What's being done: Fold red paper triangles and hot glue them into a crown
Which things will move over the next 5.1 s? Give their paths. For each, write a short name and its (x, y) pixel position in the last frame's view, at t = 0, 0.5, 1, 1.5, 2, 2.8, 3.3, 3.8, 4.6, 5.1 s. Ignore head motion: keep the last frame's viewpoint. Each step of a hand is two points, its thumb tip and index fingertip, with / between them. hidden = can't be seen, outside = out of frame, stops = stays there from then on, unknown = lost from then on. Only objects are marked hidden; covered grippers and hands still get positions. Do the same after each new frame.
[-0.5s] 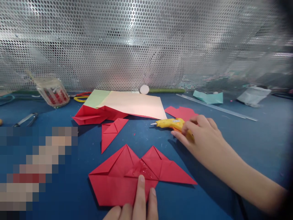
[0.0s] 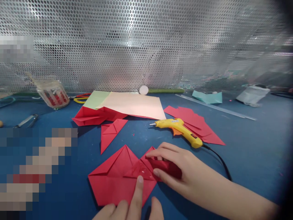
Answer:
folded red paper triangle: hidden (124, 167) (129, 169) (128, 165) (128, 165) (133, 170) (132, 158) (130, 155) (127, 154) (124, 153)
folded red paper triangle: (157, 167) (157, 168) (157, 168) (156, 166) (156, 168) (156, 165) (154, 162) (156, 161) (157, 158) (154, 157)
right hand: (156, 168)/(145, 163) (160, 171)/(145, 166) (165, 174)/(143, 167) (162, 170)/(143, 164) (165, 172)/(142, 165) (155, 174)/(155, 186) (155, 178)/(151, 183) (162, 178)/(155, 189) (165, 169)/(156, 175) (161, 173)/(145, 169)

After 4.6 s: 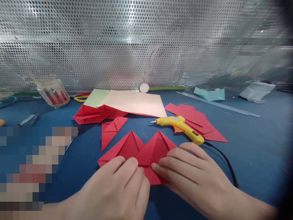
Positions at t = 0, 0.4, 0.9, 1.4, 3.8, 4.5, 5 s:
folded red paper triangle: (127, 152) (124, 150) (124, 155) (123, 160) (127, 165) stops
folded red paper triangle: (157, 155) (154, 154) (156, 159) (158, 163) (156, 160) stops
yellow hot glue gun: (179, 124) (179, 124) (179, 124) (179, 124) (180, 160) (183, 164) (182, 169)
left hand: (139, 183)/(140, 180) (148, 195)/(146, 181) unknown
right hand: (166, 166)/(157, 172) (161, 170)/(146, 167) (165, 162)/(161, 150) (184, 132)/(192, 134) (176, 154)/(177, 152) (182, 159)/(182, 153) (178, 155)/(185, 160)

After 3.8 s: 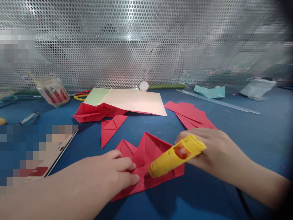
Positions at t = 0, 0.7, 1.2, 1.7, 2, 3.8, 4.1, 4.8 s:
folded red paper triangle: (126, 161) (127, 161) (127, 161) (127, 162) (127, 162) hidden hidden (128, 155)
yellow hot glue gun: (178, 156) (181, 160) (179, 165) (179, 164) (180, 167) (227, 197) (218, 155) (209, 115)
right hand: (174, 150)/(176, 149) (180, 154)/(180, 149) (176, 151)/(183, 156) (176, 153)/(181, 155) (176, 156)/(181, 157) (193, 153)/(206, 163) unknown

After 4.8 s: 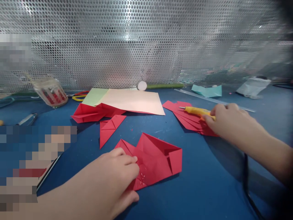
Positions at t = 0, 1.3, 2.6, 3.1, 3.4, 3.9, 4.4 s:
folded red paper triangle: (126, 154) (135, 158) (132, 157) (132, 158) (132, 158) (132, 162) (133, 163)
folded red paper triangle: (155, 159) (156, 162) (157, 166) (157, 167) (159, 167) (165, 164) (165, 164)
folded red paper triangle: (109, 127) (109, 127) (109, 127) (109, 127) (109, 127) (107, 131) (148, 126)
left hand: (130, 190)/(130, 191) (118, 173)/(131, 175) (136, 180)/(147, 171) (148, 193)/(157, 171) (151, 194)/(156, 167) (138, 187)/(151, 173) (136, 193)/(146, 183)
right hand: (200, 112)/(206, 114) (160, 172)/(163, 181) (161, 159)/(154, 167) (158, 163)/(146, 169) (160, 152)/(149, 158) (109, 137)/(101, 128) (144, 132)/(139, 123)

